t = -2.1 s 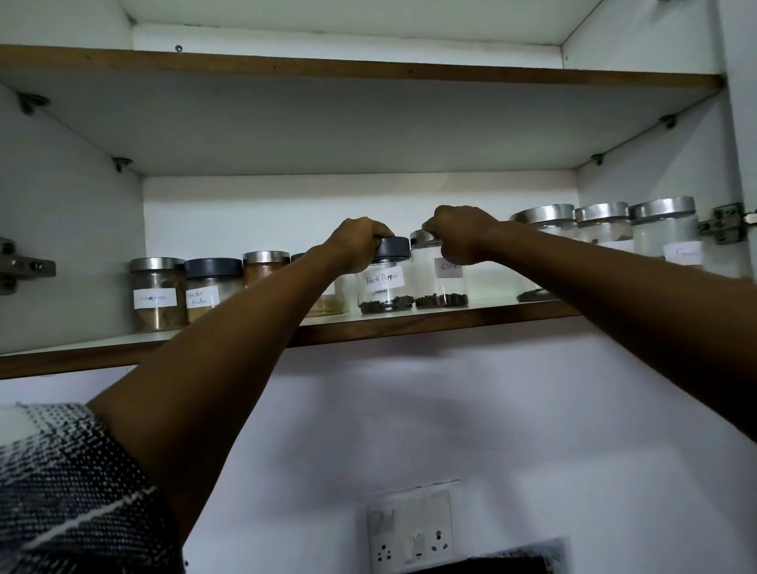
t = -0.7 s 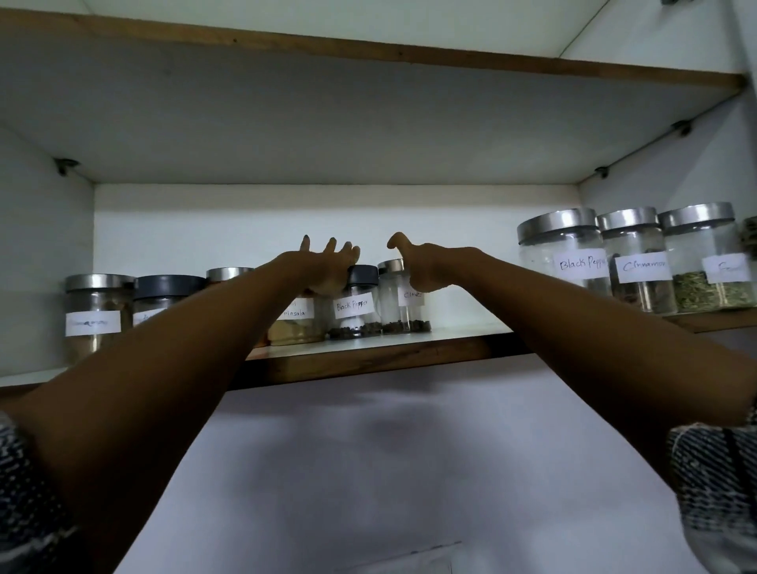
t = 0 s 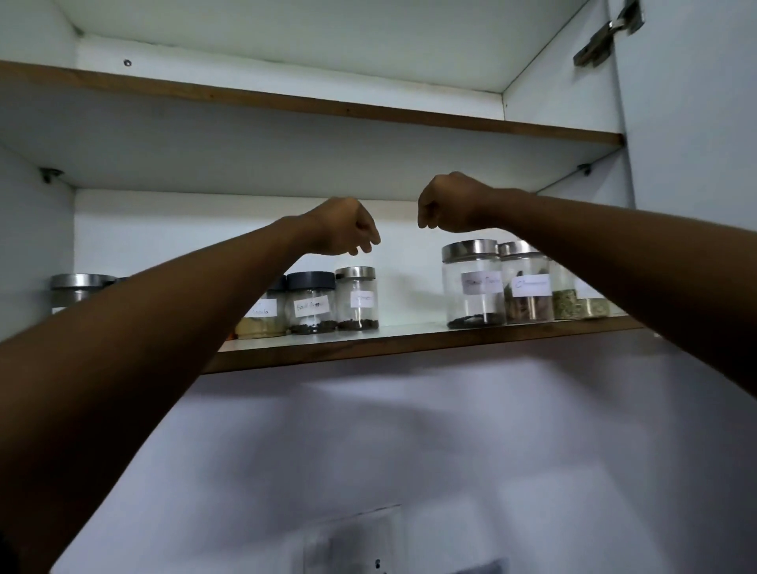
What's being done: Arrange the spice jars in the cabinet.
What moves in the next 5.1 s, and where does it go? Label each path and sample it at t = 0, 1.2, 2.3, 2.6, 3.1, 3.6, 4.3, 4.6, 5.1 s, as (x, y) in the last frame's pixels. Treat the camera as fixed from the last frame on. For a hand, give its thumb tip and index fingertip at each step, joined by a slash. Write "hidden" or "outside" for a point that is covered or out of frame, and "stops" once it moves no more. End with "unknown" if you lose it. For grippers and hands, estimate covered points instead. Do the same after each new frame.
black pepper jar with steel lid: (473, 284) (480, 286) (434, 294) (419, 297) (417, 298) (426, 289) stops
cinnamon jar with steel lid: (526, 283) (525, 285) (467, 292) (448, 294) stops
fennel jar with steel lid: (580, 290) (580, 290) (580, 290) (580, 290) (580, 290) (580, 290) (588, 281) (579, 284) (538, 290)
left hand: (367, 234)/(375, 242) (474, 239)/(479, 234) (425, 260)/(432, 254) (412, 265)/(419, 259) (415, 274)/(410, 270) (504, 236)/(498, 230) (549, 246)/(559, 240) (527, 252)/(545, 241) (493, 265)/(507, 256)
right hand: (443, 209)/(421, 223) (548, 245)/(530, 252) (478, 268)/(468, 269) (456, 275)/(449, 272) (457, 276)/(448, 275) (535, 226)/(518, 229) (601, 241)/(587, 254) (583, 249)/(595, 256) (533, 267)/(537, 269)

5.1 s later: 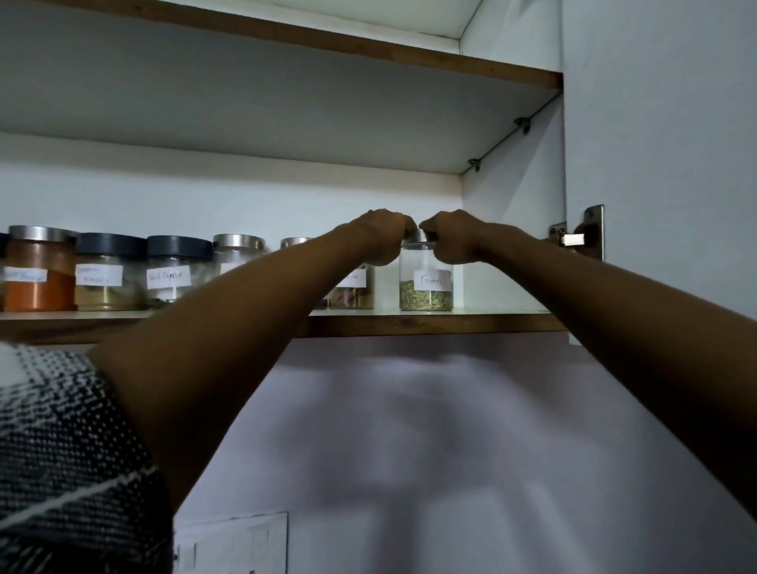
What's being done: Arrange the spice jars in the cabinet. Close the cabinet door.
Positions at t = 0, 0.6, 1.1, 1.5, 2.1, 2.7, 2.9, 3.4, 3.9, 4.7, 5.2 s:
fennel jar with steel lid: (426, 272) (402, 277) (396, 280) (396, 273) stops
left hand: (384, 239)/(412, 230) (369, 249)/(387, 238) (362, 260)/(383, 230) (369, 258)/(387, 228) (389, 228)/(406, 232) (742, 163)/outside unknown
right hand: (439, 246)/(437, 247) (412, 263)/(401, 251) (409, 273)/(397, 230) (414, 259)/(408, 231) (448, 217)/(432, 211) outside unknown

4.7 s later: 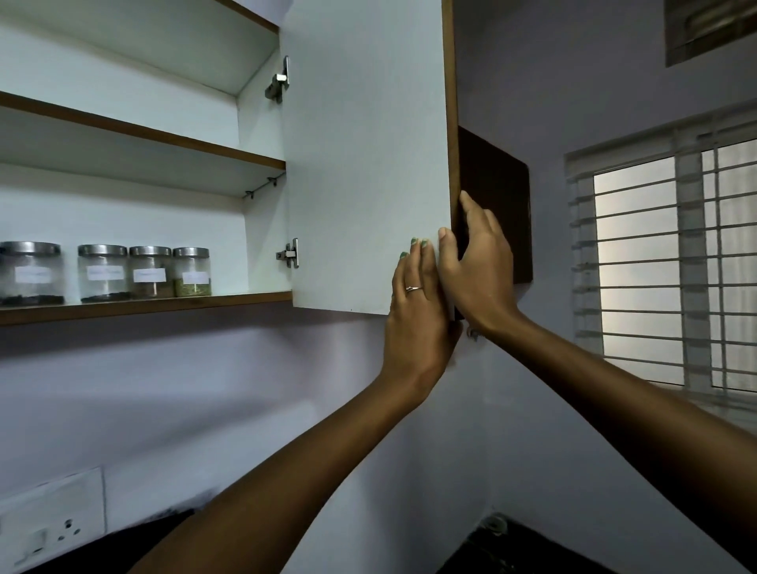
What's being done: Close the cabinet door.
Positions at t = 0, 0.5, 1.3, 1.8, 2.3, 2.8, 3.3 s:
wood-grain cabinet door: (369, 148) (328, 149) (227, 145) (202, 143) (192, 145) (192, 163) (185, 168)
left hand: (467, 305)/(423, 239) (398, 323)/(343, 237) (126, 333)/(54, 250) (28, 331)/outside (44, 353)/outside (44, 356)/(2, 289) (33, 358)/(4, 293)
right hand: (445, 224)/(466, 186) (358, 223)/(385, 175) (63, 248)/(90, 198) (11, 322)/(33, 273) (38, 359)/(53, 293) (41, 365)/(54, 300) (55, 370)/(55, 301)

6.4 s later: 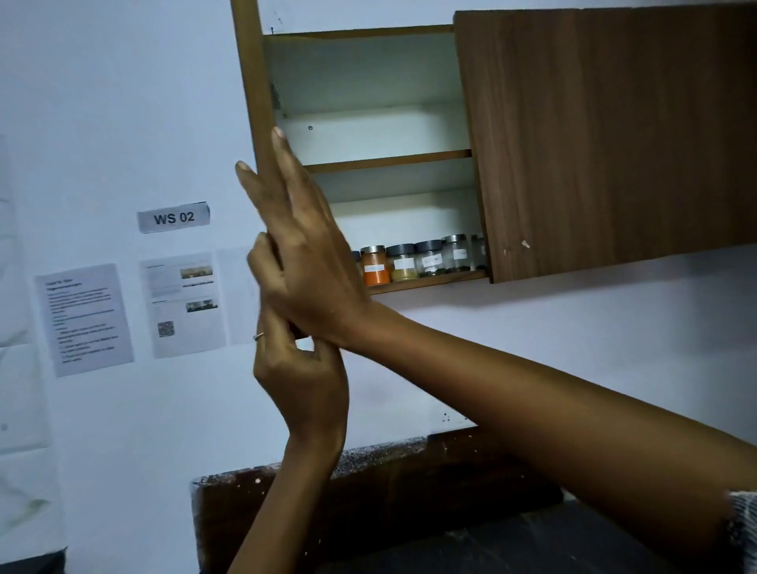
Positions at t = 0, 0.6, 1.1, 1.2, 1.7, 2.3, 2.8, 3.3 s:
wood-grain cabinet door: (255, 136) (371, 161) (389, 176) (389, 178) (391, 180) (377, 193) (377, 198) (383, 186)
left hand: (300, 316)/(288, 307) (492, 286)/(466, 251) (498, 289)/(493, 262) (496, 288)/(494, 263) (509, 296)/(493, 258) (499, 297)/(480, 262) (496, 298)/(477, 263) (494, 288)/(480, 259)
right hand: (279, 249)/(259, 179) (475, 229)/(459, 194) (501, 235)/(494, 210) (500, 238)/(494, 213) (492, 265)/(494, 235) (478, 275)/(484, 249) (478, 276)/(483, 250) (483, 273)/(483, 253)

